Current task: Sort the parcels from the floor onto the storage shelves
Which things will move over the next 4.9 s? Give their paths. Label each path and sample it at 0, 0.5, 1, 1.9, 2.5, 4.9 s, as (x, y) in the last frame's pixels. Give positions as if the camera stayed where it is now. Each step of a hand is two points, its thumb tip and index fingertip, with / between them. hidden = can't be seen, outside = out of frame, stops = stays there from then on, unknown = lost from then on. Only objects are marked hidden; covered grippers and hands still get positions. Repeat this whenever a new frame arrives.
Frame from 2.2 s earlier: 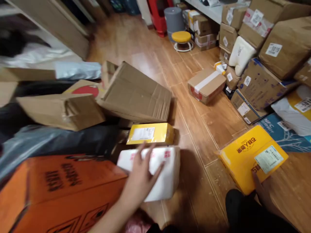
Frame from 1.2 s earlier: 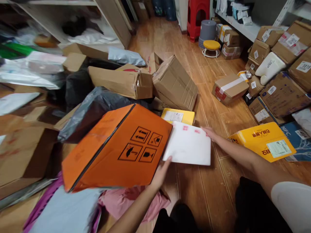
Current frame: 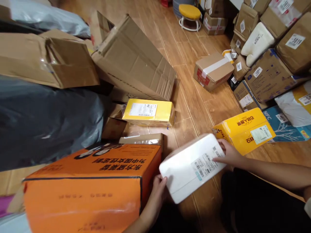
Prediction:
white foam box: (192, 168) (190, 142) (206, 116) (240, 128) (229, 131) (234, 126)
large yellow box with red lettering: (244, 131) (244, 131) (244, 131) (253, 158) stops
brown box with white tape and red print: (213, 71) (213, 71) (213, 71) (213, 71) (215, 67) (209, 88)
left hand: (165, 174)/(165, 176) (183, 149)/(175, 145) (210, 115)/(204, 110) (243, 119)/(240, 114) (210, 84)/(208, 77) (198, 90)/(188, 84)
right hand: (211, 160)/(211, 144) (196, 120)/(197, 116) (209, 149)/(215, 148) (266, 130)/(268, 137) (252, 127)/(255, 123) (215, 98)/(219, 93)

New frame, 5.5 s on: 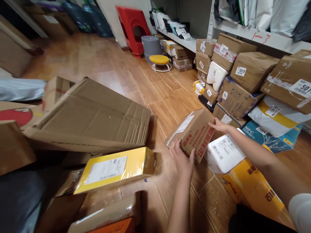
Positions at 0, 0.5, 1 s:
brown box with white tape and red print: (192, 133) (194, 128) (203, 124)
left hand: (192, 148)/(180, 140) (187, 141)/(180, 134) (203, 142)/(197, 134)
right hand: (205, 125)/(208, 122) (212, 116)/(213, 118) (213, 118)/(219, 117)

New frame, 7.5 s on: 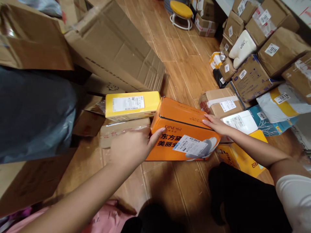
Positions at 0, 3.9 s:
orange box: (184, 131) (214, 77)
left hand: (161, 131)/(146, 143) (204, 59)/(201, 57)
right hand: (202, 120)/(201, 115) (237, 122)/(237, 123)

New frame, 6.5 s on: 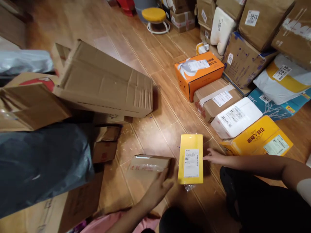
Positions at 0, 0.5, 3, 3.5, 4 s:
small brown box with clear tape: (150, 167) (149, 168) hidden hidden (190, 166)
left hand: (171, 180)/(169, 169) (148, 178)/(161, 157) outside unknown

